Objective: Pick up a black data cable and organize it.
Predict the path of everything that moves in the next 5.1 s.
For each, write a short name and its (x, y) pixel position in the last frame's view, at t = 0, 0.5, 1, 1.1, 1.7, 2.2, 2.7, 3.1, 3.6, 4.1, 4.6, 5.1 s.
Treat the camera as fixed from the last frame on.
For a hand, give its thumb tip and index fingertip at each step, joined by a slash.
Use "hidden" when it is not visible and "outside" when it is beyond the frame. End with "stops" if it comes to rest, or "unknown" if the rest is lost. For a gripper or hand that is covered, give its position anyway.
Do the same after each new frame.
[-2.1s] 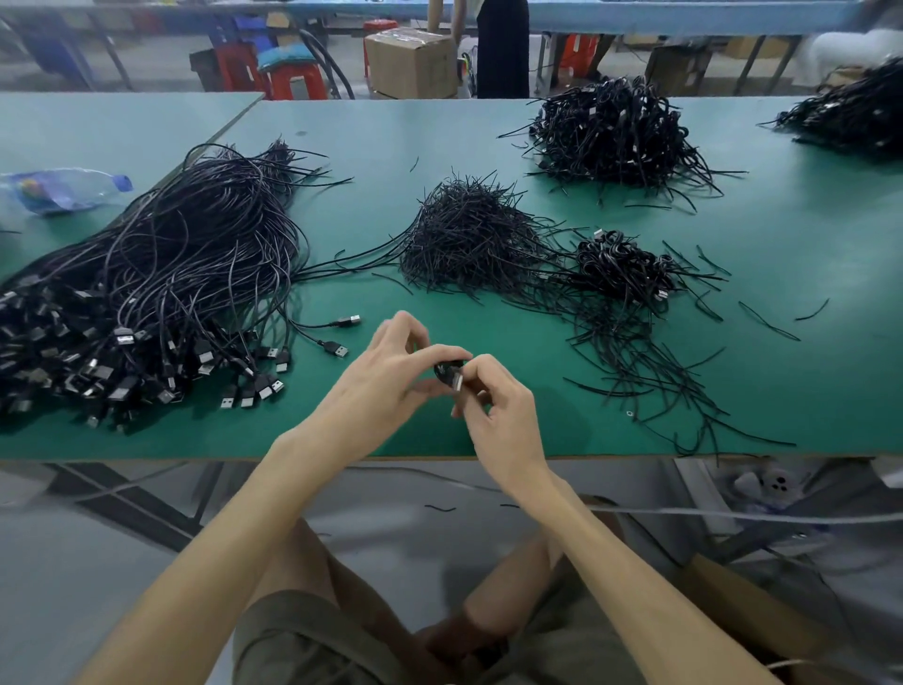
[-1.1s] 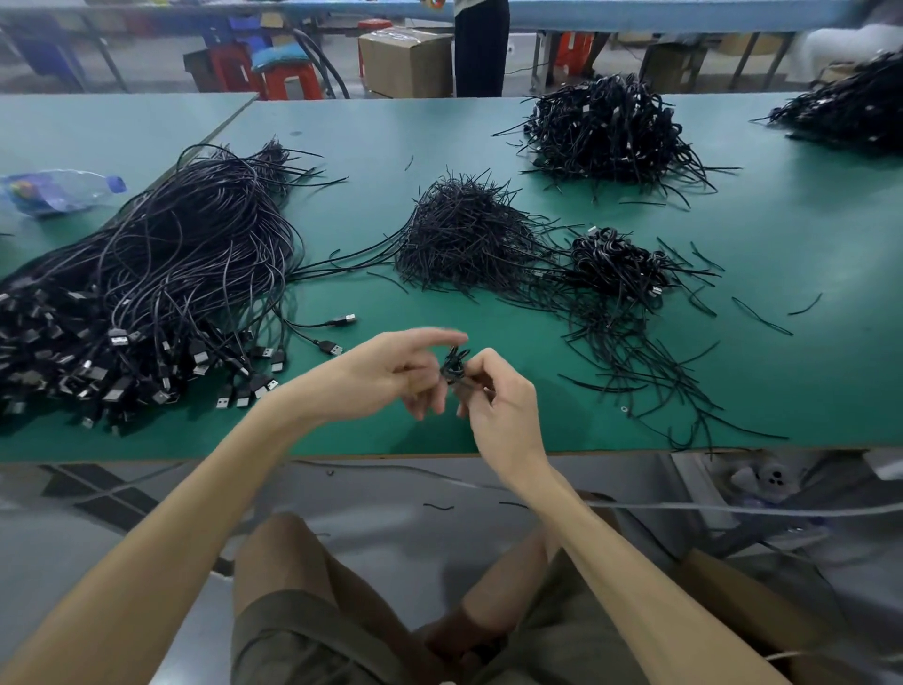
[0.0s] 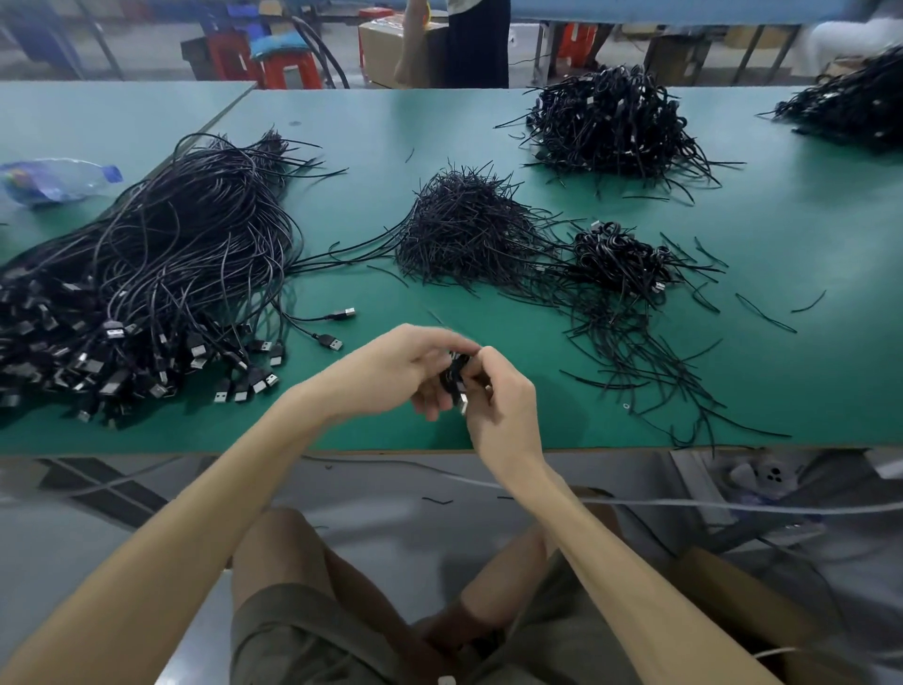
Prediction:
black USB data cable: (454, 379) (457, 362) (454, 339) (474, 342) (598, 244) hidden hidden hidden hidden hidden hidden hidden
black USB data cable: (325, 340) (325, 340) (325, 340) (325, 340) (300, 350) (435, 360) (464, 320) (410, 307) (438, 345) (429, 366) (425, 376) (419, 359)
left hand: (441, 355)/(476, 345) (477, 349)/(449, 366) (456, 328)/(442, 337) (454, 335)/(468, 326) (295, 372)/(316, 342) (442, 377)/(446, 374) (483, 327)/(501, 319) (409, 278)/(419, 353) (439, 352)/(468, 360) (423, 338)/(475, 343) (427, 342)/(469, 365) (444, 371)/(443, 403)
right hand: (477, 390)/(470, 392) (469, 369)/(474, 383) (477, 334)/(455, 344) (473, 331)/(467, 333) (584, 273)/(597, 239) (450, 373)/(432, 343) (442, 376)/(426, 378) (431, 392)/(440, 431) (468, 325)/(488, 383) (429, 356)/(445, 407) (432, 386)/(433, 417) (444, 322)/(474, 379)

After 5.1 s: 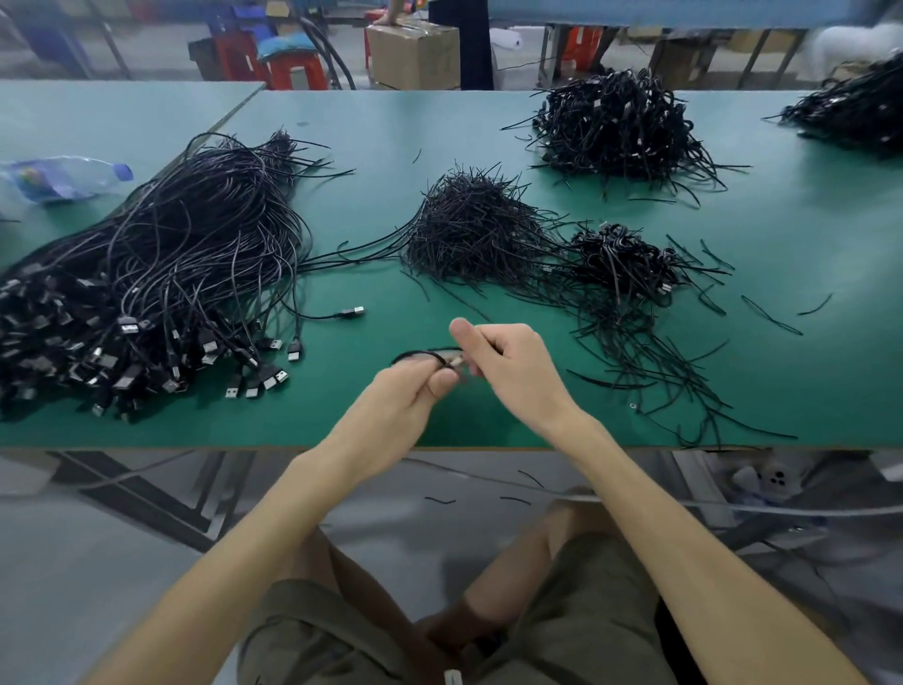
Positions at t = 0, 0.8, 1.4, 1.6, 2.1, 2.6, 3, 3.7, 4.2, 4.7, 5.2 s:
black USB data cable: (430, 356) (391, 333) (407, 354) (391, 356) (407, 346) (428, 345) (435, 379) (417, 329) (420, 326) (460, 340) (449, 341)
black twist tie: hidden hidden hidden hidden hidden hidden hidden hidden (526, 330) (439, 335) (431, 349)
left hand: (453, 368)/(451, 400) (350, 288)/(356, 339) (392, 319)/(450, 346) (373, 319)/(401, 331) (362, 309)/(380, 343) (417, 342)/(430, 364) (428, 386)/(427, 375) (405, 329)/(403, 364) (411, 329)/(416, 364) (443, 346)/(442, 379) (430, 332)/(437, 379)
right hand: (453, 320)/(482, 377) (438, 369)/(469, 405) (421, 342)/(428, 390) (409, 365)/(415, 399) (403, 389)/(427, 369) (426, 376)/(427, 356) (467, 385)/(456, 390) (553, 337)/(575, 315) (522, 328)/(530, 332) (440, 333)/(483, 345) (431, 341)/(469, 356)

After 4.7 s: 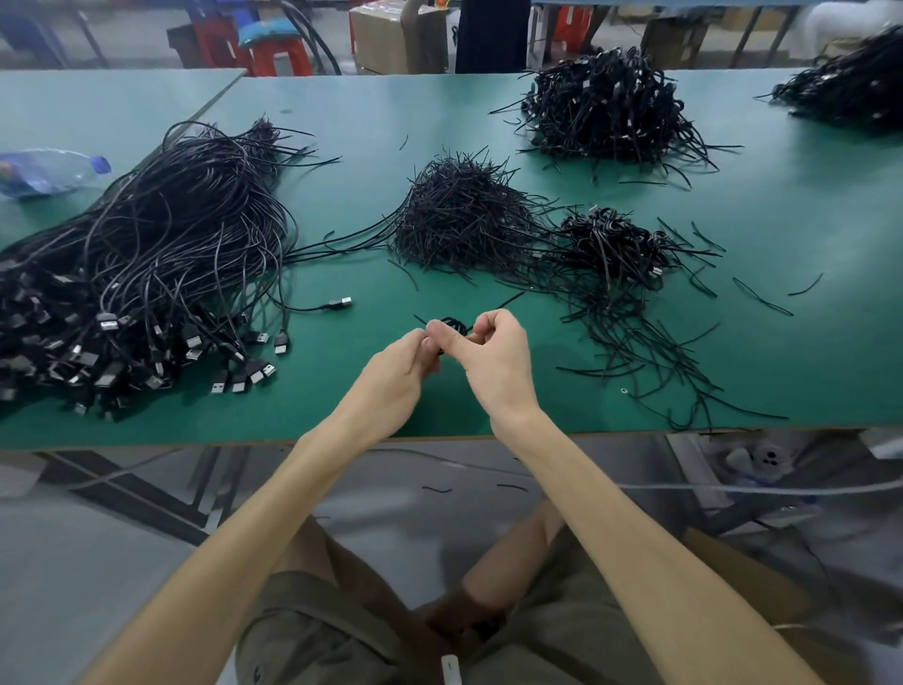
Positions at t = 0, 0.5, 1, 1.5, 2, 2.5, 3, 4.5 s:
black USB data cable: (449, 329) (437, 331) (429, 336) (437, 341) (441, 354) (443, 358) (437, 357) (420, 328)
black twist tie: (427, 325) (420, 339) (425, 353) (426, 357) (428, 370) (441, 369) (440, 362) (415, 349)
left hand: (433, 335)/(433, 369) (419, 322)/(427, 369) (411, 322)/(410, 371) (422, 326)/(409, 378) (430, 338)/(419, 385) (432, 322)/(441, 389) (427, 325)/(427, 385) (399, 317)/(400, 368)
right hand: (429, 322)/(473, 334) (420, 331)/(459, 346) (427, 349)/(452, 340) (425, 363)/(440, 332) (430, 375)/(431, 357) (456, 359)/(462, 373) (454, 360)/(462, 370) (415, 353)/(426, 356)

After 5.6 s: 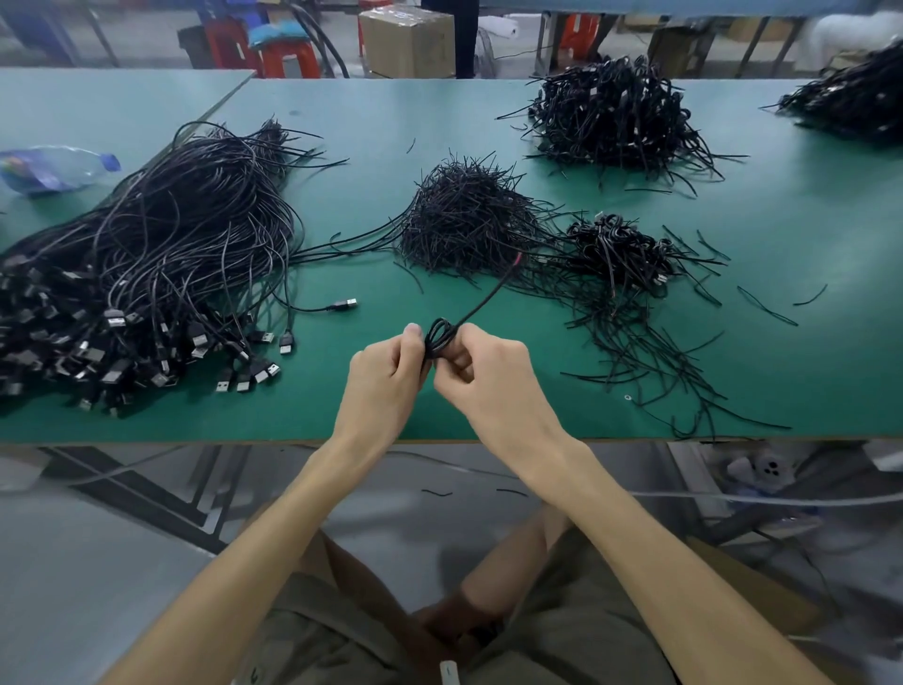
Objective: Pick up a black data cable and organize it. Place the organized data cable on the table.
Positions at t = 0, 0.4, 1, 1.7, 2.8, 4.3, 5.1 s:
black USB data cable: (436, 342) (438, 343) (431, 368) (444, 363) (445, 372) (461, 353) (600, 204)
black twist tie: (433, 359) (448, 360) (442, 377) (447, 375) (453, 372) (459, 360) hidden
left hand: (414, 324)/(408, 381) (447, 354)/(438, 353) (415, 385)/(437, 366) (440, 368)/(438, 355) (441, 329)/(444, 340) (422, 369)/(459, 383) (331, 309)/(318, 295)
right hand: (441, 359)/(445, 370) (450, 369)/(460, 378) (433, 384)/(445, 391) (452, 387)/(460, 393) (459, 375)/(470, 386) (453, 367)/(448, 372) (596, 197)/(608, 228)

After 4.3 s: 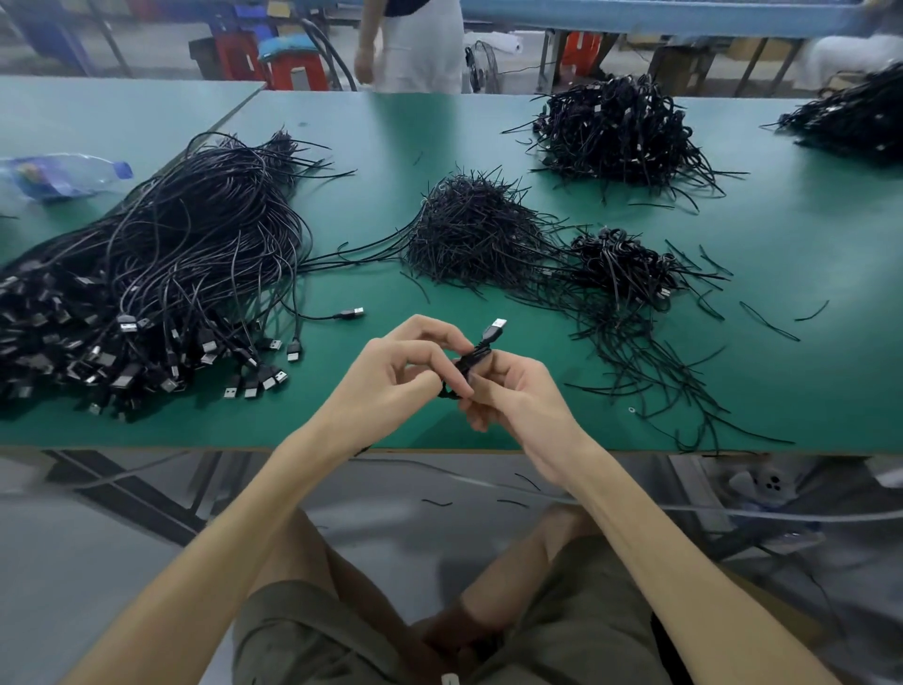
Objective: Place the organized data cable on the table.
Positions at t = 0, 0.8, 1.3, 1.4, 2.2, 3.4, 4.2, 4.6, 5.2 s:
black USB data cable: (468, 363) (605, 219) hidden hidden hidden hidden hidden hidden hidden
black USB data cable: (346, 314) (343, 312) (400, 298) (439, 303) (441, 329) (387, 332) (381, 334) (418, 373) (412, 354)
left hand: (430, 379)/(466, 393) (338, 317)/(325, 303) (377, 311)/(389, 307) (421, 315)/(428, 316) (470, 335)/(464, 391) (375, 289)/(426, 293) (360, 297)/(411, 294) (443, 396)/(435, 425) (410, 324)/(448, 330)
right hand: (460, 376)/(455, 381) (602, 212)/(612, 242) (467, 350)/(464, 313) (442, 359)/(434, 336) (462, 373)/(494, 395) (419, 370)/(439, 417) (405, 349)/(421, 397) (419, 348)/(447, 355) (432, 345)/(421, 346)

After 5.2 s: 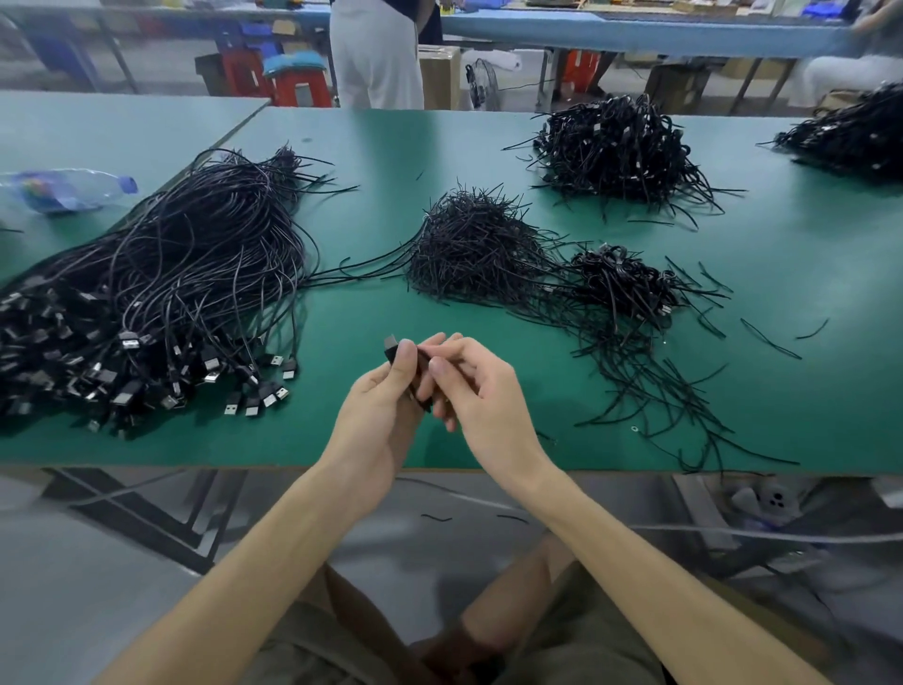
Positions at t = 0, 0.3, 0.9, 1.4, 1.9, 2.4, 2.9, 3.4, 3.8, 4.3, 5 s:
black USB data cable: (416, 376) (411, 367) (443, 379) (454, 388) (459, 394) (466, 386) (451, 405) (453, 418) (463, 416) (418, 352) (429, 357)
left hand: (413, 342)/(451, 347) (395, 329)/(425, 332) (449, 369)/(466, 394) (441, 388)/(454, 394) (453, 395)/(468, 404) (461, 390)/(473, 404) (464, 417)/(452, 416) (462, 409)/(431, 442) (466, 415)/(454, 450) (416, 364)/(420, 386) (426, 368)/(429, 393)
right hand: (435, 363)/(424, 364) (431, 376)/(437, 380) (447, 406)/(434, 378) (431, 414)/(443, 378) (435, 420)/(445, 384) (442, 414)/(459, 390) (465, 429)/(486, 424) (481, 429)/(468, 424) (505, 423)/(476, 416) (577, 359)/(604, 328) (590, 341)/(590, 341)

